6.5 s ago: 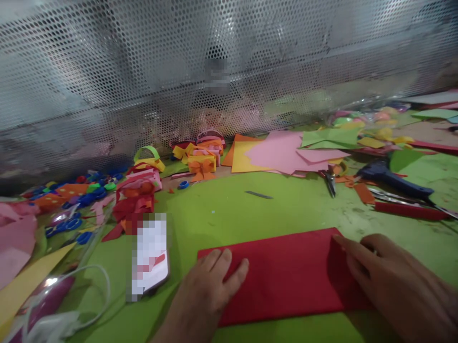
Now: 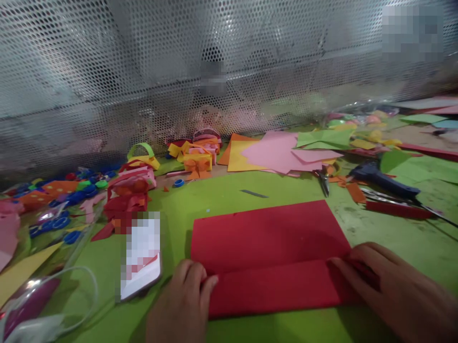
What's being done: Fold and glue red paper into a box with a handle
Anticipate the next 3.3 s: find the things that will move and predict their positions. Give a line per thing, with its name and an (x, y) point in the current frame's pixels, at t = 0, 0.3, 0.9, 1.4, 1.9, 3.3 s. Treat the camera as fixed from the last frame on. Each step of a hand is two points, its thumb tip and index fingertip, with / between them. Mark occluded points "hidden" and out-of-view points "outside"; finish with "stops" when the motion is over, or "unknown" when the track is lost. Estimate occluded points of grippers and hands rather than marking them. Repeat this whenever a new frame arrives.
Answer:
left hand: (208, 273)/(205, 287) (210, 274)/(205, 288) (255, 299)/(268, 287) outside/(271, 279) outside/(262, 290) (217, 276)/(244, 257)
right hand: (333, 262)/(347, 269) (339, 258)/(339, 251) unknown

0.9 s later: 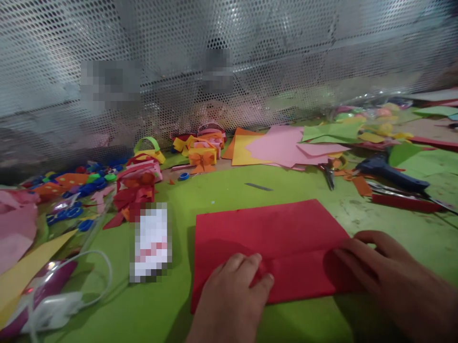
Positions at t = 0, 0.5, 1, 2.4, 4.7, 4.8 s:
red paper sheet: (270, 255) (271, 256) (276, 251) (276, 251) (289, 258) (287, 259)
left hand: (257, 283)/(270, 273) outside/(273, 265) outside/(264, 275) (221, 262)/(247, 246) (222, 259)/(215, 271) (221, 260)/(214, 269)

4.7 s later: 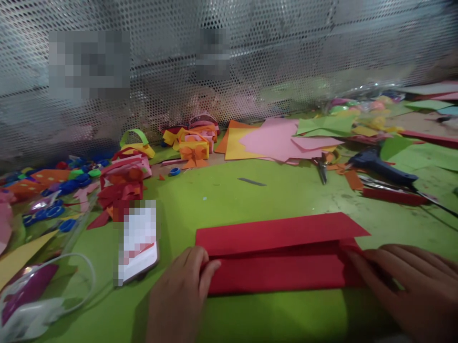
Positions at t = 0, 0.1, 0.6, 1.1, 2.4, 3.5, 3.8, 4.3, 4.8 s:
red paper sheet: (281, 255) (279, 256) (278, 257) (285, 257) (277, 256) (286, 261) (288, 263) (281, 269) (270, 249)
left hand: (214, 259)/(206, 270) (212, 260)/(206, 268) (212, 260)/(203, 269) (210, 260)/(201, 270) outside/(256, 273) outside/(262, 291) outside/(205, 312) (253, 322)/(240, 271) (232, 248)/(231, 250)
right hand: (351, 258)/(361, 262) (353, 261)/(361, 264) (355, 260)/(356, 259) (360, 259)/(356, 246) (313, 315)/(277, 284) (298, 323)/(285, 289) (296, 323)/(283, 285) (333, 311)/(311, 291) (303, 232)/(295, 232)

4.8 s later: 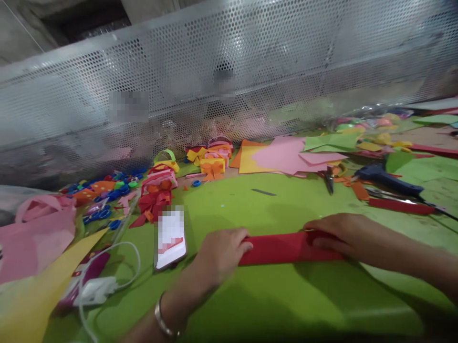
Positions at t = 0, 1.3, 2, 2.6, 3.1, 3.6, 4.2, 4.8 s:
red paper sheet: (283, 248) (288, 249) (283, 238) (284, 230) (279, 230) (280, 232) (275, 233) (274, 232)
left hand: (248, 244)/(247, 248) (248, 251)/(258, 248) (245, 236)/(237, 252) (280, 245)/(280, 224) (285, 258)/(277, 219) (289, 265)/(281, 224) (246, 261)/(240, 226) (243, 263)/(231, 223)
right hand: (313, 234)/(306, 235) (300, 248)/(287, 250) unknown

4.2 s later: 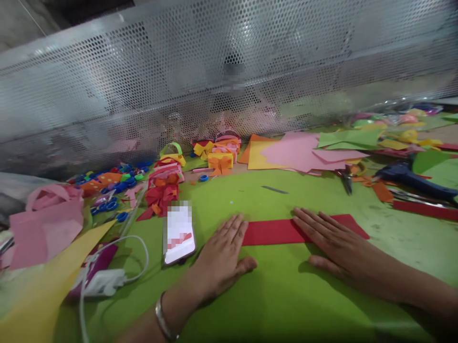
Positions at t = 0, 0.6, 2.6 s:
red paper sheet: (288, 232) (285, 231) (271, 231)
left hand: (257, 259)/(249, 223) (253, 261)/(240, 220) (259, 209)/(256, 204)
right hand: (304, 260)/(295, 220) (330, 239)/(316, 216) (284, 213)/(259, 213)

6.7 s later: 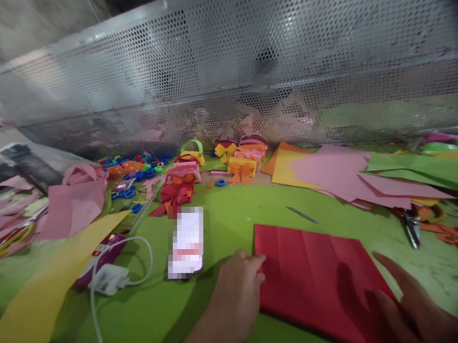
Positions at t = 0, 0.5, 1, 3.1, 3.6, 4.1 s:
red paper sheet: (316, 278) (319, 276) (306, 274) (305, 281) (309, 287) (307, 281)
left hand: (258, 274)/(266, 256) (277, 240)/(285, 241) (292, 230)/(286, 220) (348, 329)/(339, 264) (274, 214)/(250, 183) (301, 305)/(286, 253)

